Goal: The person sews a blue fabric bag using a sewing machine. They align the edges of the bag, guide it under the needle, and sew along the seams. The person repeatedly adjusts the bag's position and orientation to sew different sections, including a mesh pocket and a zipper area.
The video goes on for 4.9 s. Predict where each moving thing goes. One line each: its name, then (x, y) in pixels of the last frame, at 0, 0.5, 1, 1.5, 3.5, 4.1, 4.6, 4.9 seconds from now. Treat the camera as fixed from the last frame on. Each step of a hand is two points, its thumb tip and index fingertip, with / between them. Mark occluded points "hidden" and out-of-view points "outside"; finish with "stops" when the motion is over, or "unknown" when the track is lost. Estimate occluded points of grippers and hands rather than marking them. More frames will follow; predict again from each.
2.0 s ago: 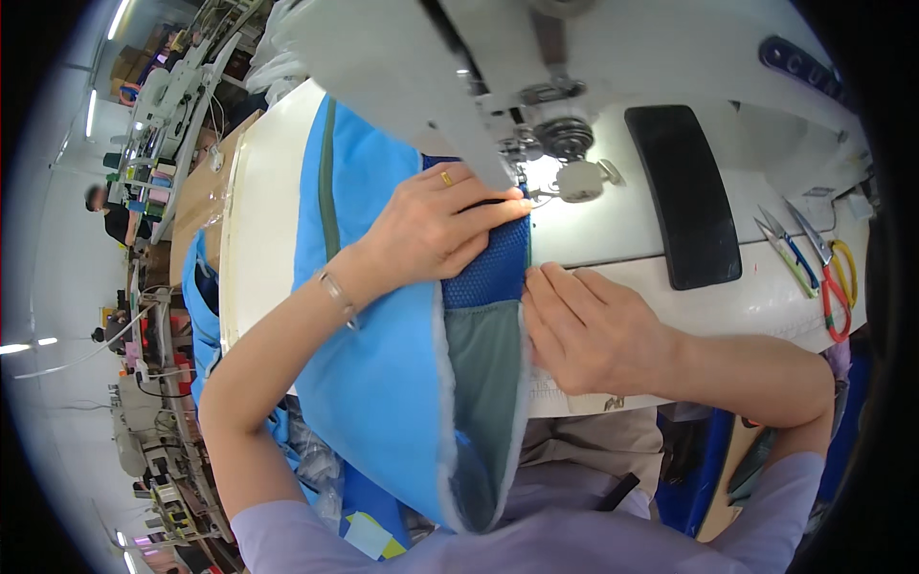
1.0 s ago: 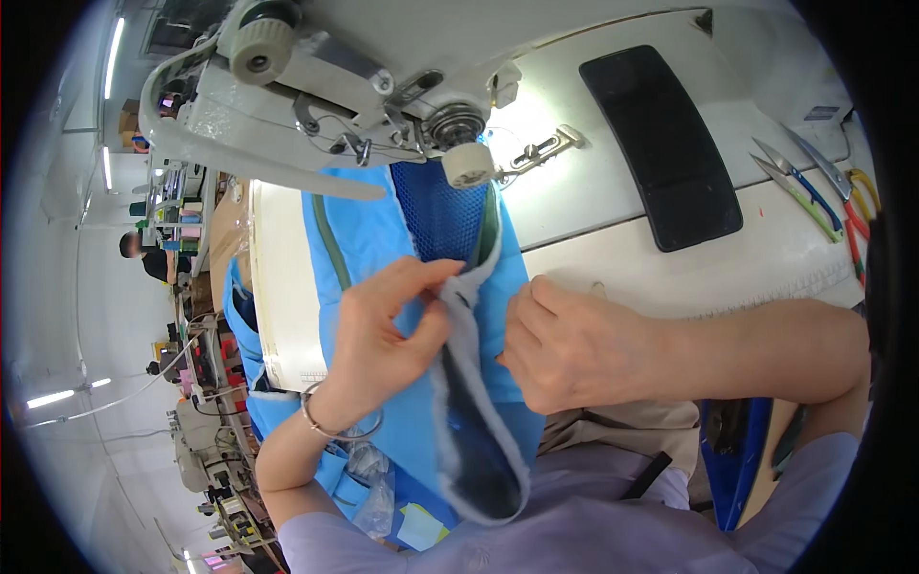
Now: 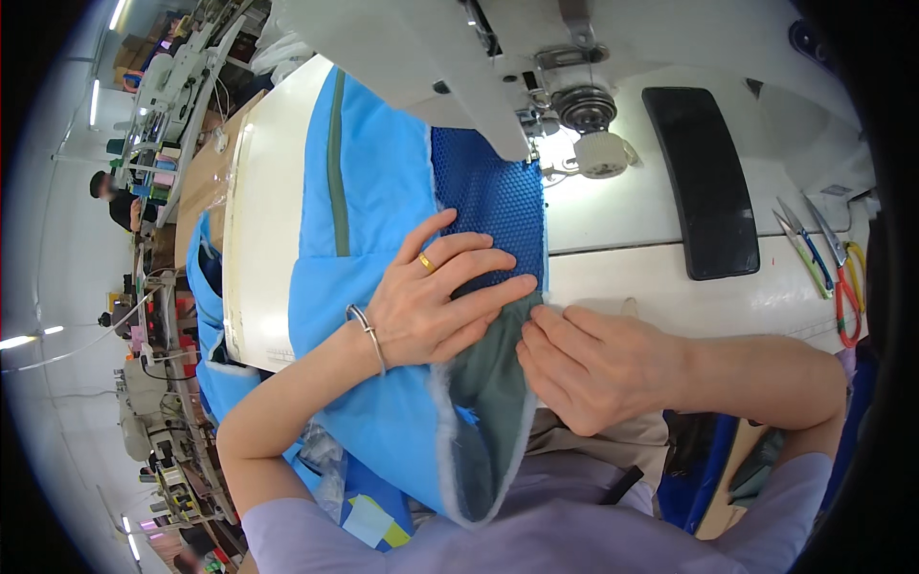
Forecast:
blue fabric bag with green lining and mesh pockets: (395, 237) (395, 242) (375, 196) (390, 227) (375, 221) (372, 204) (365, 201) (362, 196)
left hand: (483, 313)/(521, 281) (494, 312)/(539, 281) (494, 236)/(537, 210) (477, 304)/(498, 274) (509, 236)/(543, 189) (508, 215)/(528, 177) (504, 210)/(523, 176) (503, 204)/(521, 172)
right hand: (551, 373)/(545, 341) (560, 365)/(543, 336) (555, 298)/(535, 268) (539, 350)/(526, 321) (575, 323)/(562, 297) (571, 271)/(542, 239) (569, 271)/(541, 235) (566, 267)/(541, 232)

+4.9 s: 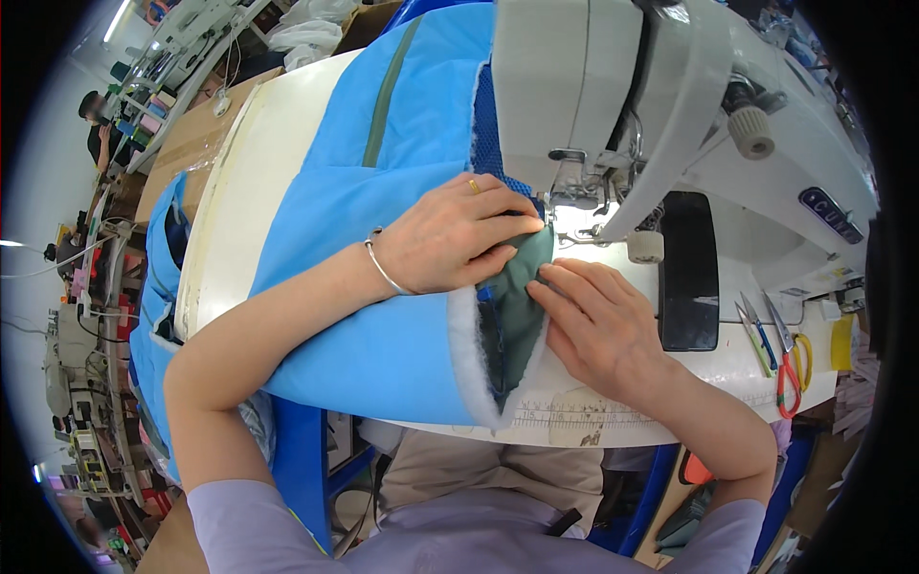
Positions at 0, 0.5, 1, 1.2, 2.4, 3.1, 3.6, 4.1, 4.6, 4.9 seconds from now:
blue fabric bag with green lining and mesh pockets: (376, 208) (380, 202) (376, 226) (388, 225) (380, 233) (381, 252) (381, 244) (381, 233) (379, 189) (389, 215)
left hand: (507, 252)/(533, 228) (507, 247)/(533, 224) (482, 269)/(539, 254) (476, 265)/(536, 255) (489, 296)/(513, 297) (472, 305)/(526, 288) (458, 309)/(524, 303) (475, 313)/(532, 305) (477, 226)/(527, 224) (310, 154)/(307, 149)
right hand: (552, 321)/(541, 286) (549, 322)/(541, 282) (524, 390)/(521, 354) (519, 389)/(514, 360) (527, 399)/(534, 387) (529, 409)/(535, 396) (539, 407)/(531, 391) (545, 407)/(537, 390) (557, 363)/(551, 348) (555, 306)/(555, 278)

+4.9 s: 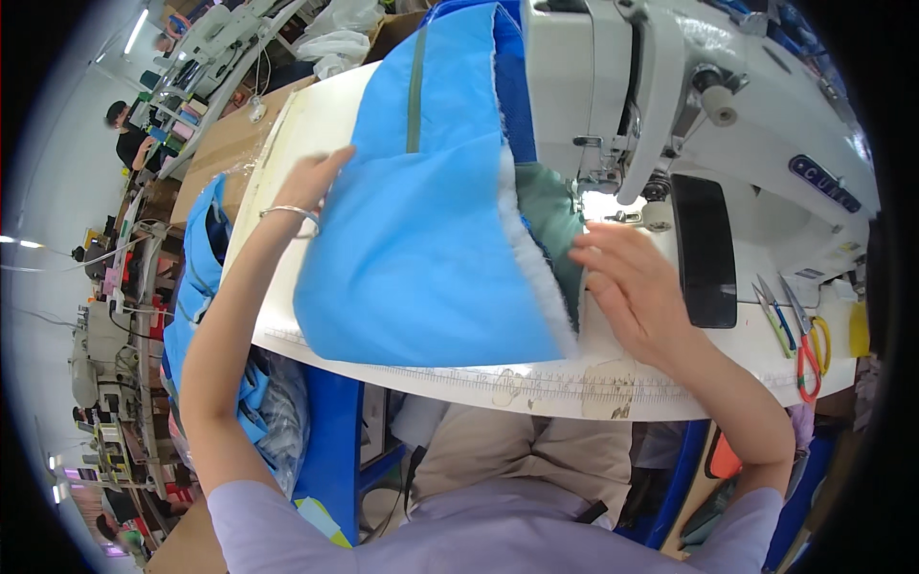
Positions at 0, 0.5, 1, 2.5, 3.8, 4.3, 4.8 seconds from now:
blue fabric bag with green lining and mesh pockets: (431, 208) (282, 355) (391, 329) (424, 342) (440, 279) (432, 246) (436, 256)
left hand: (352, 155)/(348, 151) (44, 332)/(59, 264) (249, 391)/(241, 372) (536, 292)/(558, 294) (518, 359)/(546, 365) (539, 274)/(556, 279) (501, 309)/(552, 292)
right hand: (585, 284)/(584, 260) (470, 457)/(450, 372) (499, 457)/(485, 433) (472, 480)/(490, 476) (498, 480)/(512, 476) stops

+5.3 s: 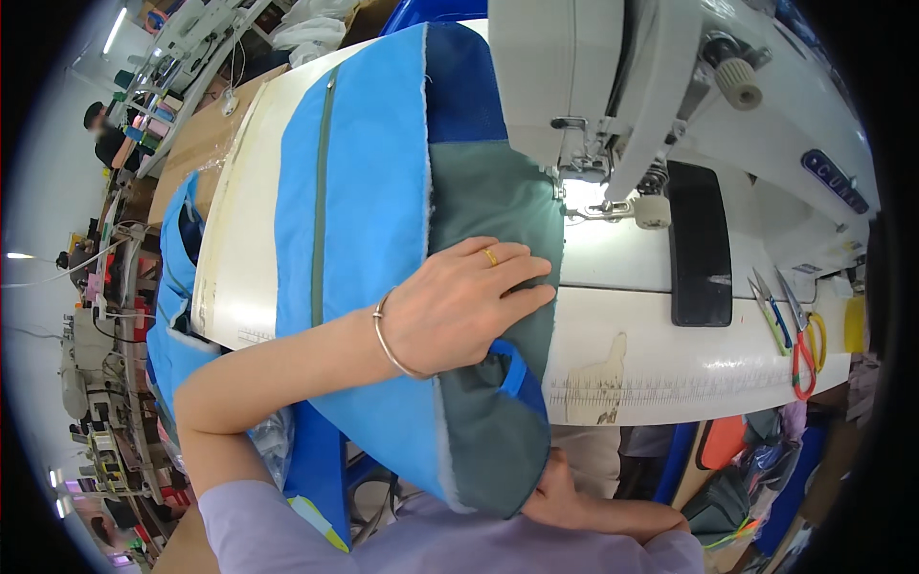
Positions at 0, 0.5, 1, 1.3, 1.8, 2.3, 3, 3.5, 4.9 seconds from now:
blue fabric bag with green lining and mesh pockets: (409, 251) (427, 285) (399, 254) (232, 359) (355, 297) (424, 280) (405, 310) (419, 355) (410, 267)
left hand: (496, 310)/(543, 292) (467, 190)/(516, 171) (291, 167)/(299, 180) (40, 424)/(23, 377) (378, 424)/(432, 389) (451, 112)/(435, 76) (447, 561)/(438, 524) (534, 284)/(559, 288) (504, 350)/(553, 303)
right hand: (493, 482)/(488, 468) (550, 410)/(502, 429) (487, 374)/(495, 349) (389, 486)/(361, 447) (428, 489)/(420, 476) (438, 476)/(435, 453) (459, 457)/(472, 457) (472, 483)/(474, 480) (463, 501)/(460, 462)

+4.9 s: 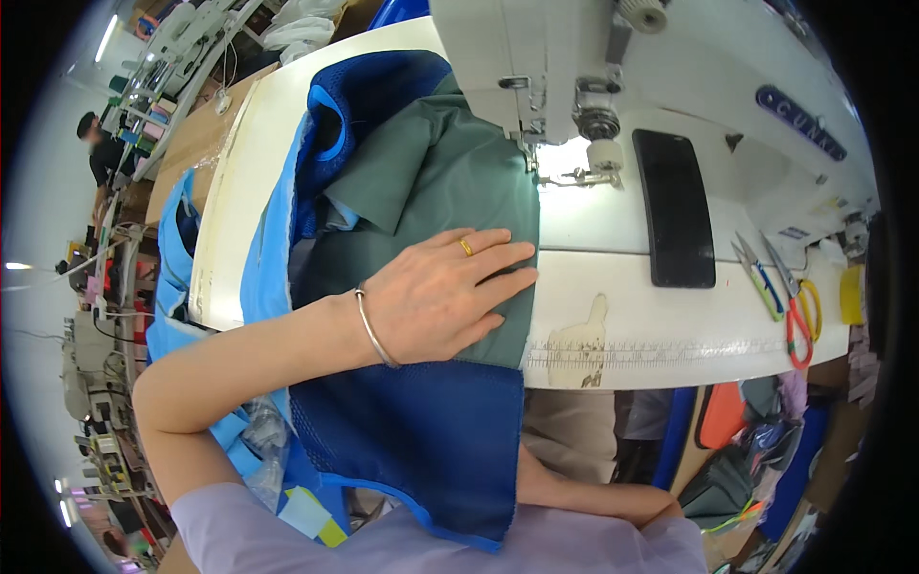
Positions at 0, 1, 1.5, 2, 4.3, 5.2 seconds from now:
blue fabric bag with green lining and mesh pockets: (395, 244) (399, 253) (391, 245) (358, 298) (394, 305) (394, 301)
left hand: (486, 320)/(532, 271) (492, 347)/(522, 285) (463, 335)/(509, 292) (338, 393)/(355, 359) (404, 450)/(408, 421) (434, 361)/(490, 326)
right hand: (455, 480)/(452, 440) (462, 474)/(457, 434) (454, 475)/(450, 435) (471, 458)/(481, 421) (442, 525)/(447, 522) (408, 564)/(412, 557)

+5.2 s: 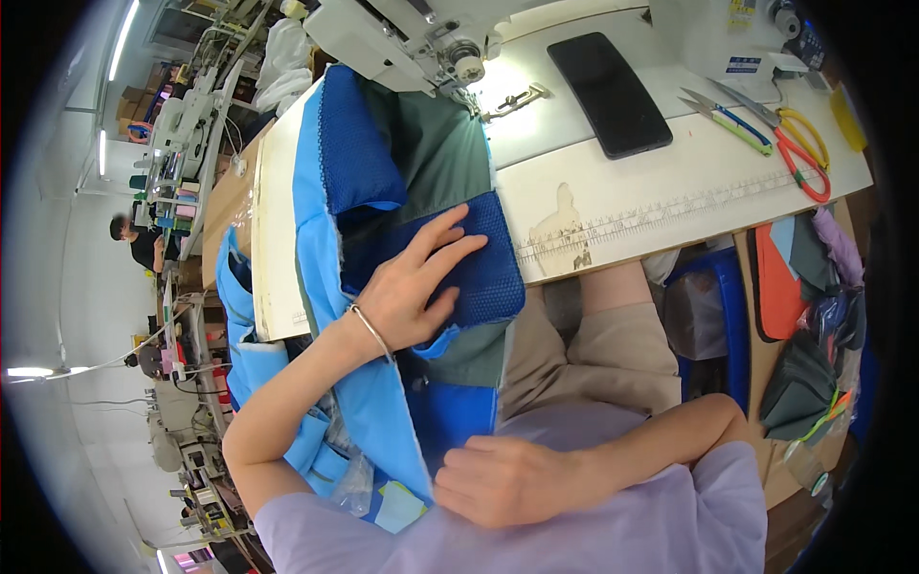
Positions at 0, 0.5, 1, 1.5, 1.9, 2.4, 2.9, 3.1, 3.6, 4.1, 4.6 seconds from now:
blue fabric bag with green lining and mesh pockets: (395, 244) (395, 237) (398, 252) (401, 242) (395, 231) (405, 224) (376, 198) (374, 193) (375, 188) (387, 250) (420, 180)
left hand: (452, 294)/(485, 246) (441, 319)/(465, 270) (335, 304)/(340, 272) (487, 297)/(472, 279) (505, 281)/(505, 209) (515, 275)/(513, 205) (499, 208)/(498, 152) (498, 199)/(497, 145) (496, 194)/(498, 140) (489, 182)/(488, 129) (402, 238)/(430, 207)
right hand: (462, 499)/(463, 489) (504, 341)/(485, 333) (492, 350)/(481, 338) (514, 368)/(511, 351) (525, 367)/(519, 350) (539, 352)/(527, 338) (527, 293)/(504, 274) (524, 290)/(501, 267) (518, 288)/(496, 260) (513, 288)/(484, 250) (521, 377)/(513, 358)

